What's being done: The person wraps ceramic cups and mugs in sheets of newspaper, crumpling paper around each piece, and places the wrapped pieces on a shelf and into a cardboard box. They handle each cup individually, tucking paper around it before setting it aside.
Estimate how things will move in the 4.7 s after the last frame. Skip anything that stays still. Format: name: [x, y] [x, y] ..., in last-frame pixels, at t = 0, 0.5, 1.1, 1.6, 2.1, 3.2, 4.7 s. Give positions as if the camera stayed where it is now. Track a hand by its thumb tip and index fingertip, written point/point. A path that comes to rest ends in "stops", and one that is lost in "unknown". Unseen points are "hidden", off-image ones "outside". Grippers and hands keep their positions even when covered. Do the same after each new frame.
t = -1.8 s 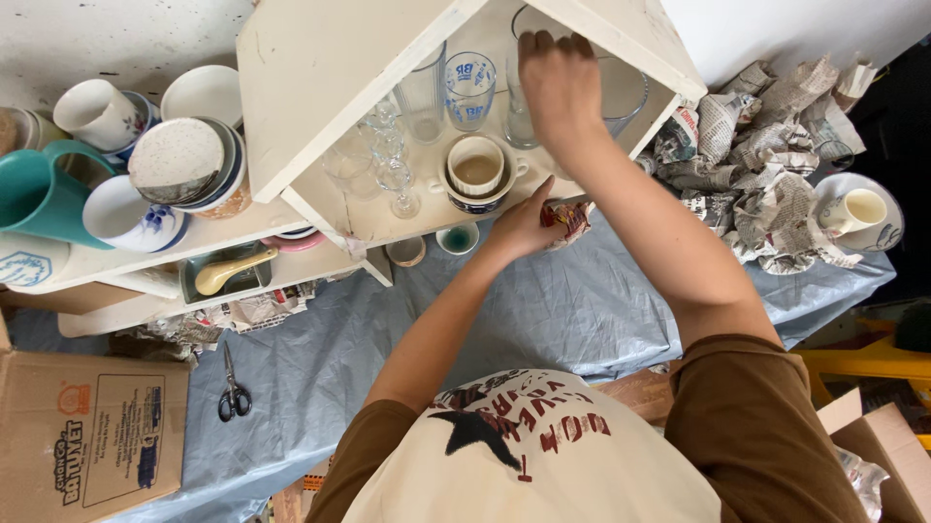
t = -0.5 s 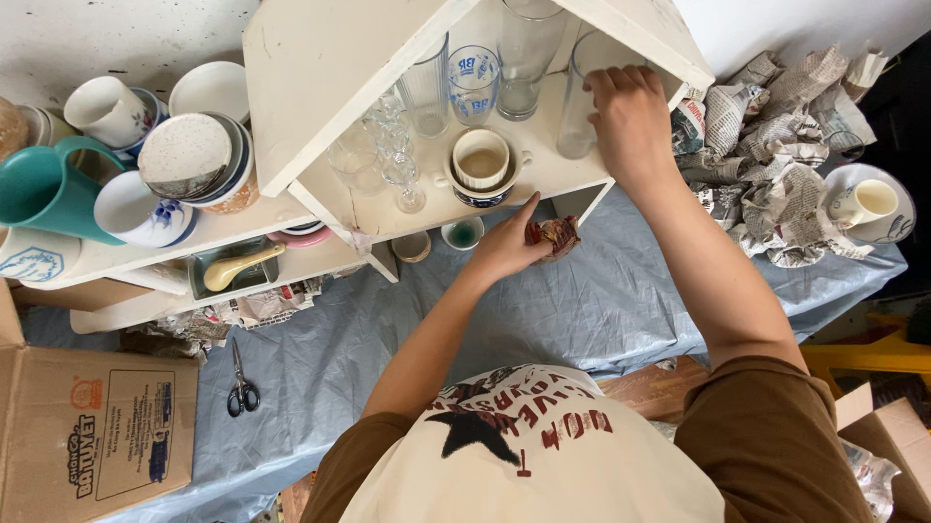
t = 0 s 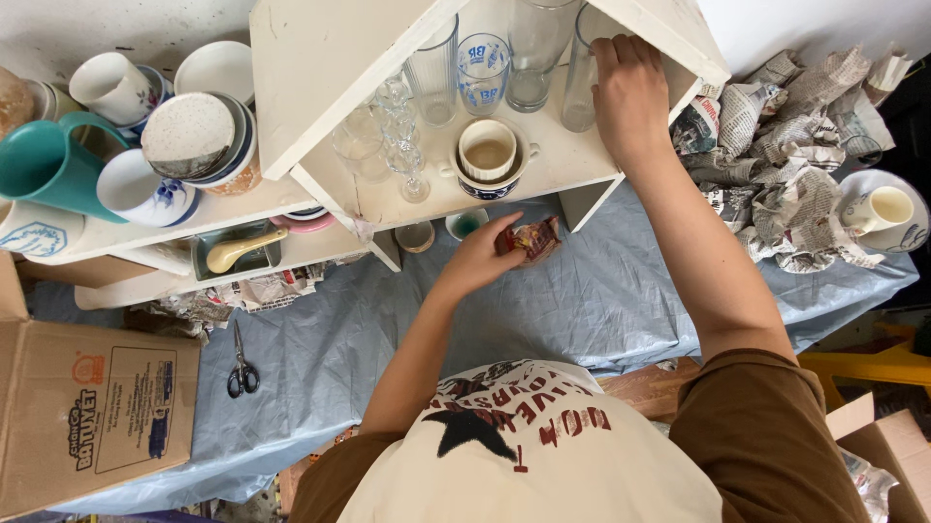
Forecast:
stack of cream and blue-patterned cups: [489, 157] [482, 154] [554, 252] [519, 218] hidden hidden hidden
small cup with green interior: [467, 224] [467, 224] [467, 224] [467, 224] [467, 224] [439, 229] hidden
newspaper sheet with red headline and colour photo: [529, 240] [497, 266] [447, 293] [428, 306] [417, 320] [419, 332] [412, 337]
left hand: [522, 255]/[519, 213] [489, 285]/[487, 254] [445, 307]/[439, 281] [428, 321]/[420, 298] [418, 335]/[410, 313] [421, 345]/[414, 325] [413, 352]/[400, 333]
right hand: [601, 85]/[597, 48] [464, 196]/[493, 109] [542, 296]/[551, 217] [503, 224]/[531, 182] [499, 188]/[515, 158] [455, 249]/[443, 239] [392, 217]/[400, 184]

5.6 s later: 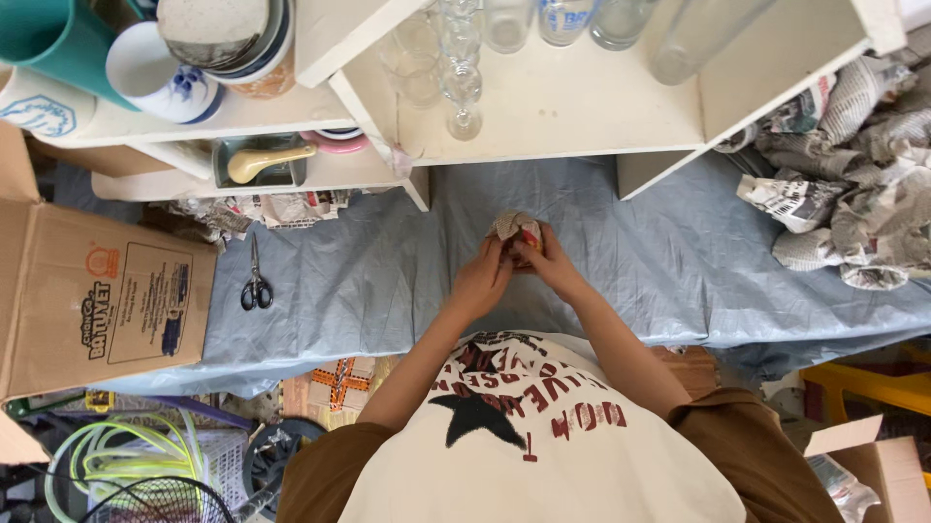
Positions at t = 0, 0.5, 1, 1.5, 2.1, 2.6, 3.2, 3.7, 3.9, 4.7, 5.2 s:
newspaper sheet with red headline and colour photo: [518, 238] [537, 232] [521, 232] [512, 216] [504, 223] [497, 234] [484, 215] [473, 214] [468, 210] [475, 209] [461, 218]
smaller torn newspaper piece: hidden hidden hidden hidden hidden hidden [536, 193] [535, 190] [530, 182] [570, 195] [537, 179]
left hand: [507, 264]/[502, 238] [530, 240]/[528, 231] [464, 192]/[473, 190] [479, 217]/[479, 224] [494, 235]/[494, 220] [472, 238]/[509, 233] [472, 232]/[499, 225] [474, 238]/[481, 222] [459, 231]/[492, 220] [464, 226]/[492, 215] [446, 226]/[477, 210]
right hand: [519, 244]/[523, 222] [538, 235]/[542, 219] [549, 237]/[531, 221] [560, 227]/[544, 219] [544, 231]/[540, 227] [545, 231]/[535, 237] [523, 250]/[534, 225] [498, 248]/[499, 236] [516, 236]/[519, 228] [603, 227]/[637, 231] [515, 303]/[517, 290]

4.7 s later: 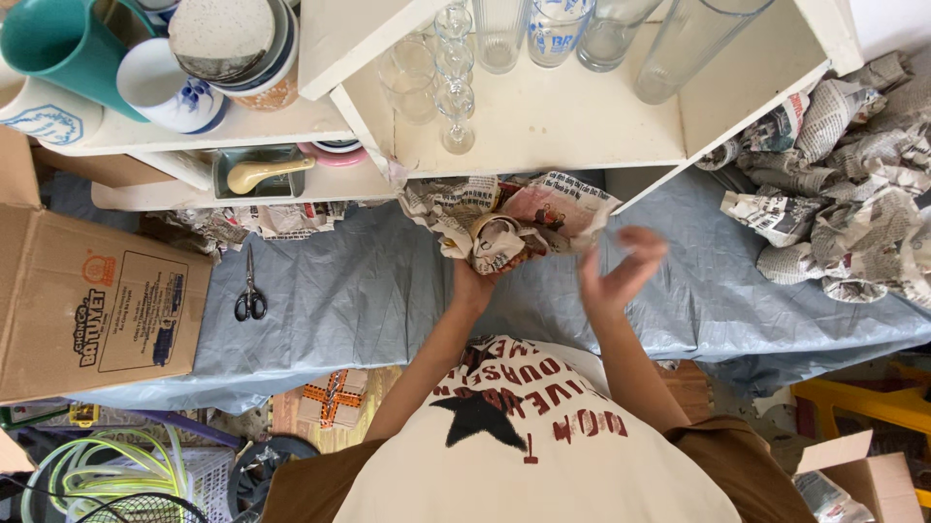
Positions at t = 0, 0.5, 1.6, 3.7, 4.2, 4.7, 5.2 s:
small orange patterned cup: hidden [485, 230] [468, 246] hidden hidden hidden hidden
newspaper sheet with red headline and colour photo: [468, 224] [454, 231] [455, 258] [283, 267] [297, 263] [303, 268] [317, 270]
smaller torn newspaper piece: [560, 211] [528, 196] [530, 228] stops
left hand: [457, 240]/[485, 229] [439, 239]/[470, 225] [447, 245]/[472, 239] [260, 274]/[256, 261] [276, 270]/[274, 256] [279, 269]/[280, 258] [315, 273]/[337, 256]
right hand: [591, 239]/[623, 243] [506, 314]/[508, 301] [493, 276]/[488, 246] unknown

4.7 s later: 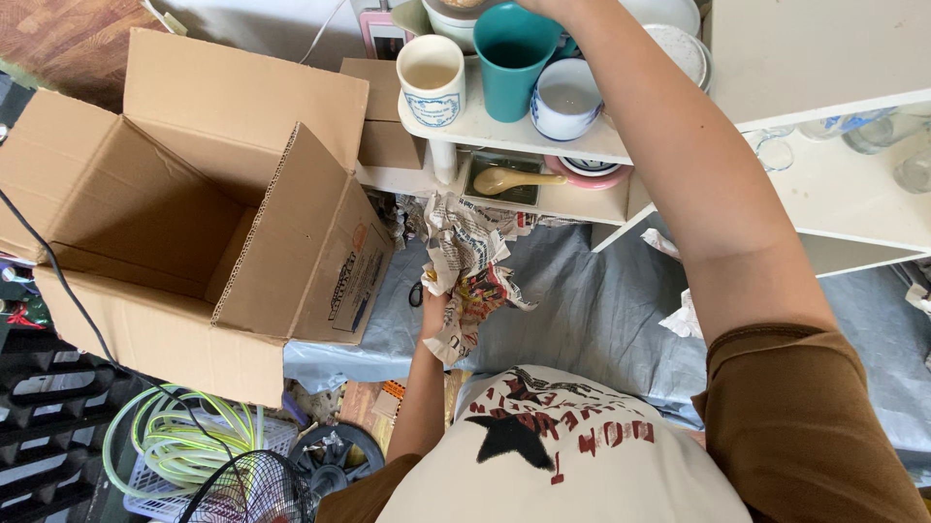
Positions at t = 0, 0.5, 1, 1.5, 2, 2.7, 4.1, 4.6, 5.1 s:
newspaper sheet with red headline and colour photo: [465, 273] [491, 279] [589, 313] [648, 333] [674, 340] [684, 342] [673, 313] [656, 318] [633, 294]
smaller torn newspaper piece: [676, 298] [676, 298] [676, 298] [676, 298] [676, 298] [676, 298] [676, 298] [746, 270] [723, 334]
left hand: [446, 270]/[445, 260] [494, 282]/[509, 270] [531, 269]/[563, 273] [611, 313]/[611, 309] [638, 329]/[632, 321] [643, 318]/[637, 308] [650, 321]/[648, 296] [621, 328]/[626, 297] [618, 320]/[625, 293]

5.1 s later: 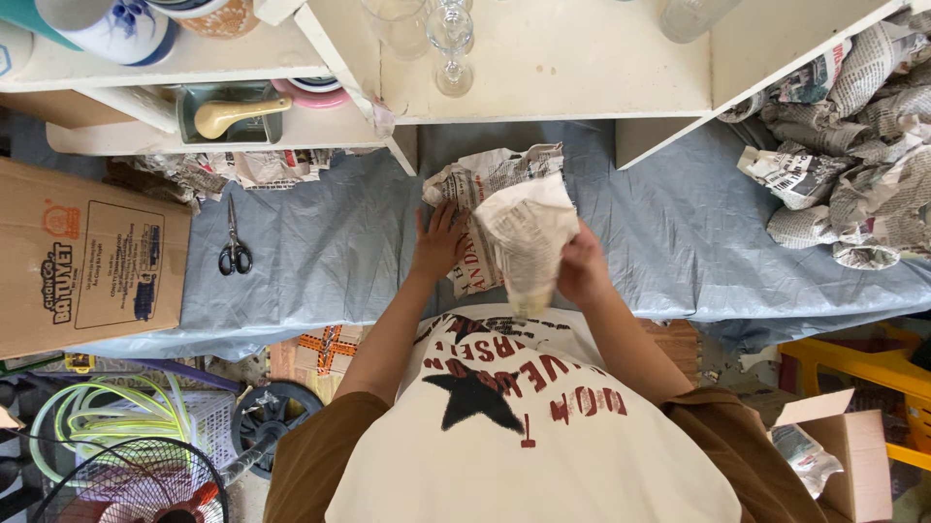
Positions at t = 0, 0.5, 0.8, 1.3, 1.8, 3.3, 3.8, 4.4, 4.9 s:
newspaper sheet with red headline and colour photo: [477, 206] [484, 191] [484, 191] [499, 205] [510, 205] [505, 212] [500, 208] [496, 210] [480, 213]
smaller torn newspaper piece: [529, 238] [523, 232] [519, 227] [514, 248] [500, 246] hidden hidden hidden hidden
left hand: [465, 237]/[466, 207] [476, 233]/[469, 206] [482, 245]/[466, 208] [483, 259]/[489, 233] [487, 277]/[483, 238] [458, 244]/[460, 238] [457, 215]/[440, 209] [441, 207]/[433, 197] [450, 193]/[436, 175]
right hand: [562, 247]/[545, 211] [558, 233]/[554, 215] [561, 234]/[574, 204] [508, 272]/[492, 252] [515, 272]/[492, 242] [566, 222]/[567, 210] [544, 171]/[554, 161] [532, 195]/[546, 194] [524, 258]/[525, 254]

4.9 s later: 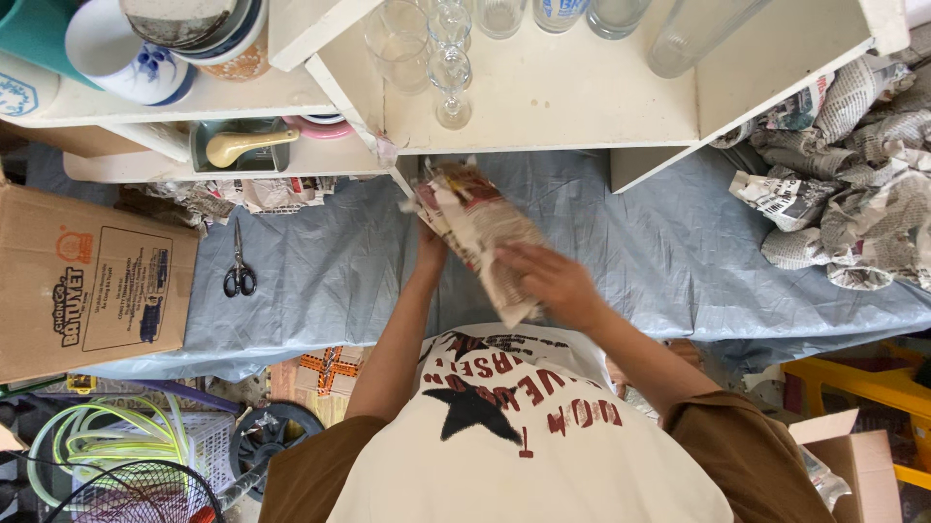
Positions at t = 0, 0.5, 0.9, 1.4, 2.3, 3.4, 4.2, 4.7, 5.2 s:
newspaper sheet with red headline and colour photo: [480, 235] [481, 238] [470, 236] [463, 231] [458, 242] [343, 232] [310, 197] [314, 198] [317, 201]
left hand: [452, 216]/[437, 198] [501, 269]/[504, 248] [486, 269]/[484, 251] [459, 242]/[456, 230] [440, 238]/[433, 224] [295, 199]/[284, 167] [293, 193]/[289, 175] [271, 176]/[285, 164] [253, 150]/[275, 132]
right hand: [523, 280]/[524, 275] [516, 308]/[498, 293] [481, 238]/[473, 224] [473, 249]/[457, 222] [461, 230]/[489, 196] [356, 223]/[359, 215] [328, 137]/[313, 141] [346, 151]/[337, 152] [341, 123]/[331, 120]

